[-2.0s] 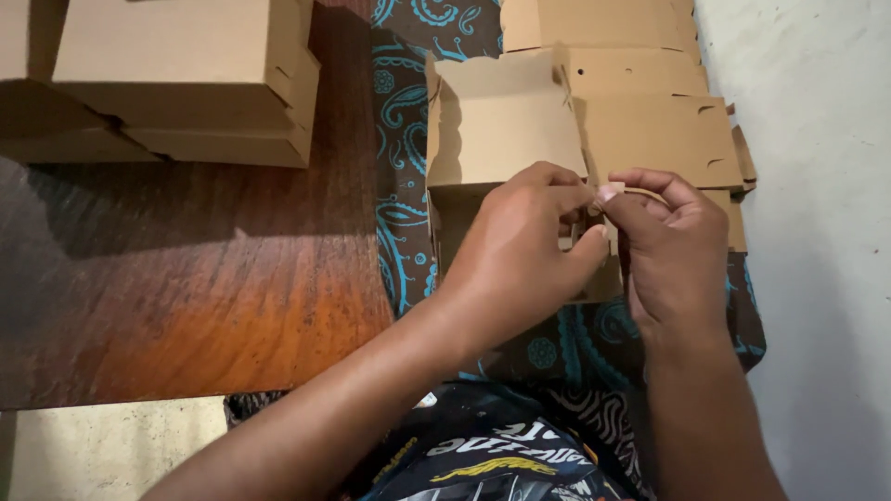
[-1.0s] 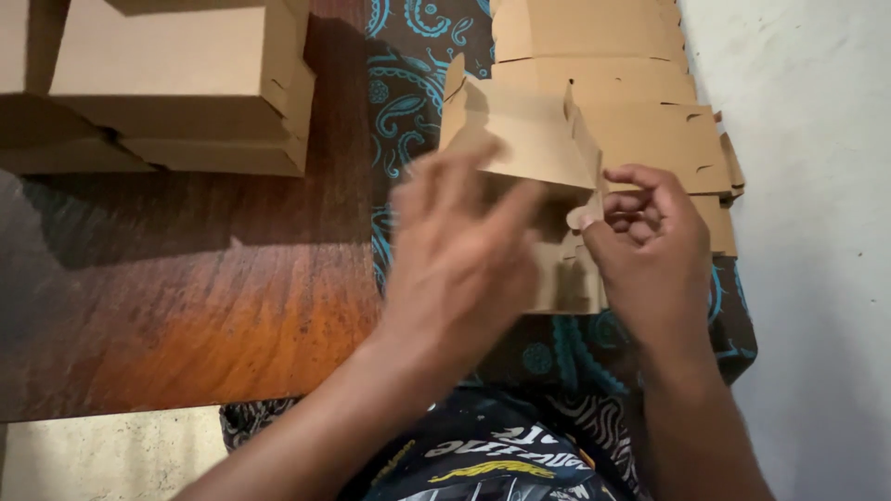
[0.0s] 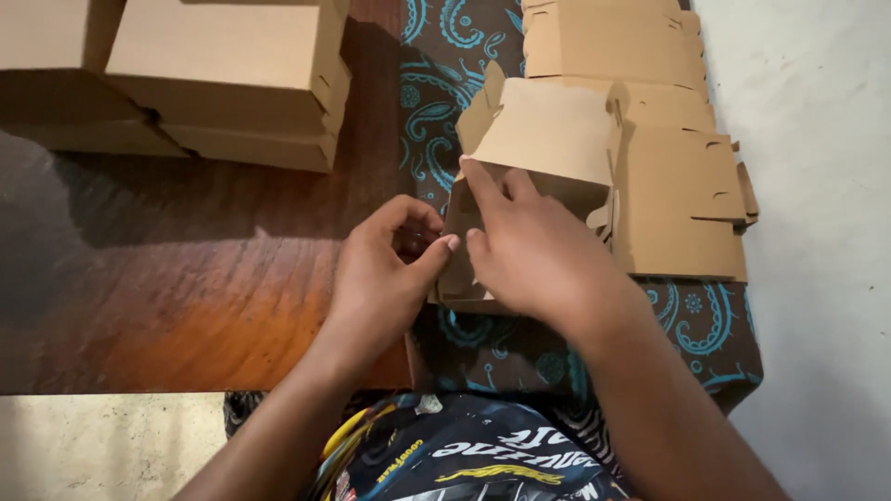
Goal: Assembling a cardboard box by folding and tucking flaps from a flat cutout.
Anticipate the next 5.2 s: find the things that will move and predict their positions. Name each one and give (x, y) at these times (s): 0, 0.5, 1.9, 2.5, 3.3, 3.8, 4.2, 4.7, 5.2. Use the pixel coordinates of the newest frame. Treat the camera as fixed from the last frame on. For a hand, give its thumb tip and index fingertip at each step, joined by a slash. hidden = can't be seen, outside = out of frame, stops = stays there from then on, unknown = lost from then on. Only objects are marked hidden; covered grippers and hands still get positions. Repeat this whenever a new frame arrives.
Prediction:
brown cardboard box with scalloped lid: (535, 181) (536, 182) (540, 211) (546, 208) (538, 204) (538, 204) (536, 199) (529, 215) (525, 217)
left hand: (449, 240)/(440, 240) (451, 243)/(445, 244) (467, 232)/(467, 227) (456, 204)/(447, 208) (457, 203)/(442, 207) (456, 196)/(442, 202) (442, 194)/(446, 200) (460, 207)/(461, 210) (450, 220)/(439, 202)
right hand: (472, 228)/(467, 155) (484, 235)/(465, 175) (478, 265)/(477, 201) (469, 271)/(467, 209) (462, 269)/(468, 202) (459, 273)/(470, 186) (462, 269)/(467, 191) (463, 262)/(450, 204) (664, 153)/(659, 128)

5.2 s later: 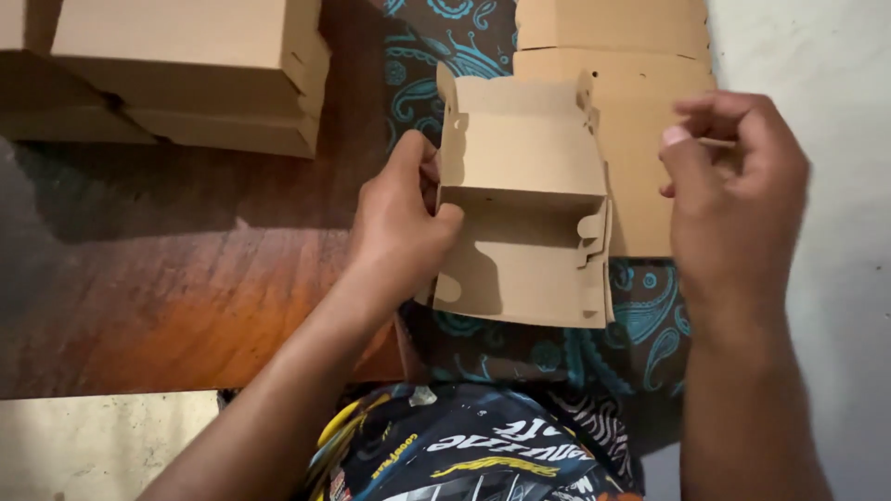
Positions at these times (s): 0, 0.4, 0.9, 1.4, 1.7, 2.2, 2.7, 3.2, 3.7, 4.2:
brown cardboard box with scalloped lid: (521, 200) (537, 191) (559, 177) (551, 180) (546, 177) (524, 153) (528, 137) (574, 184) (593, 171) (588, 177)
left hand: (442, 205)/(430, 187) (492, 163)/(445, 147) (669, 37)/(665, 28) (656, 97)/(676, 33) (660, 88)/(671, 71) (683, 75)/(687, 45) (664, 99)/(697, 57) (472, 97)/(489, 73) (498, 74)/(494, 88) (482, 93)/(497, 95)
right hand: (669, 130)/(663, 103) (615, 126)/(637, 87) (696, 97)/(671, 98) (680, 81)/(669, 73) (690, 75)/(668, 68) (689, 88)/(681, 80) (677, 88)/(702, 74) (703, 113)/(716, 93) (519, 115)/(528, 67) (517, 110)/(484, 16)

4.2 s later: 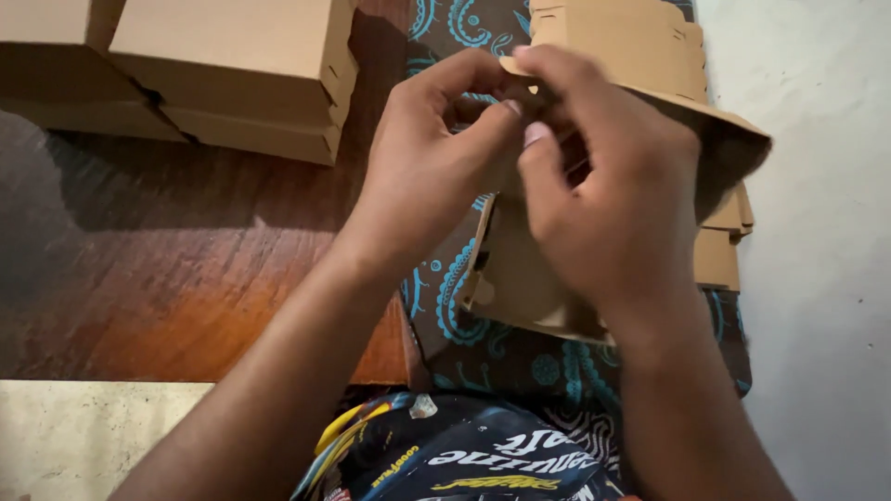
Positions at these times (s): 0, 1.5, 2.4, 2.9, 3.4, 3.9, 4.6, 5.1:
brown cardboard box with scalloped lid: (599, 195) (619, 207) (605, 205) (586, 194) (565, 197) (559, 217) (525, 264) (524, 269)
left hand: (505, 114)/(518, 117) (556, 108)/(556, 135) (550, 126)/(530, 125) (494, 107)/(497, 111) (446, 155)/(483, 85) (453, 202)/(476, 125) (431, 310)/(471, 238) (427, 298)/(473, 249)
right hand: (537, 131)/(515, 46) (575, 126)/(589, 118) (560, 122)/(584, 115) (687, 172)/(692, 121) (643, 193)/(658, 146) (634, 237)/(646, 162) (592, 342)/(590, 276) (588, 349)/(585, 298)

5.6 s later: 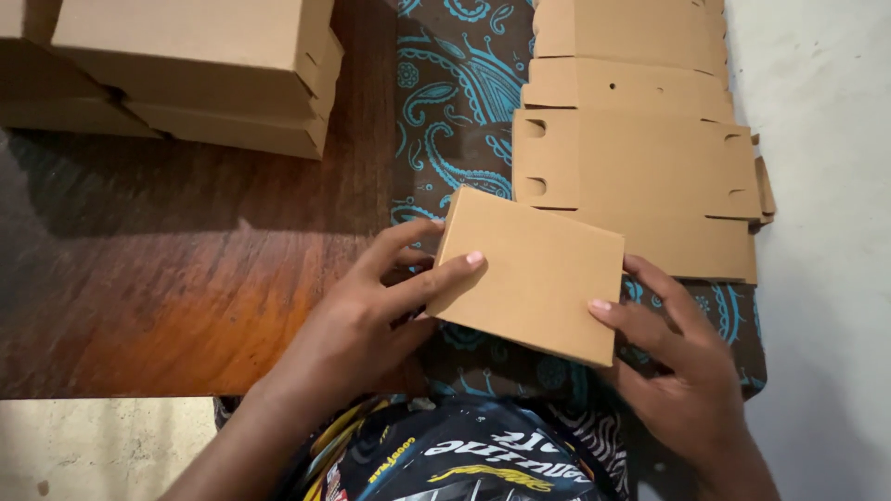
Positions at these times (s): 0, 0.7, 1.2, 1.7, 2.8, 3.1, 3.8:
brown cardboard box with scalloped lid: (529, 276) (527, 268) (525, 267) (519, 264) (516, 269) (518, 269) (533, 248)
left hand: (419, 309)/(475, 265) (473, 350)/(481, 256) (526, 236)/(499, 145) (489, 232)/(483, 157) (463, 226)/(463, 164) (455, 228)/(468, 167) (519, 310)/(554, 294)
right hand: (600, 347)/(599, 310) (582, 363)/(595, 294) (574, 238)/(587, 151) (555, 234)/(562, 167) (597, 258)/(579, 196) (593, 246)/(586, 181) (624, 221)/(594, 204)

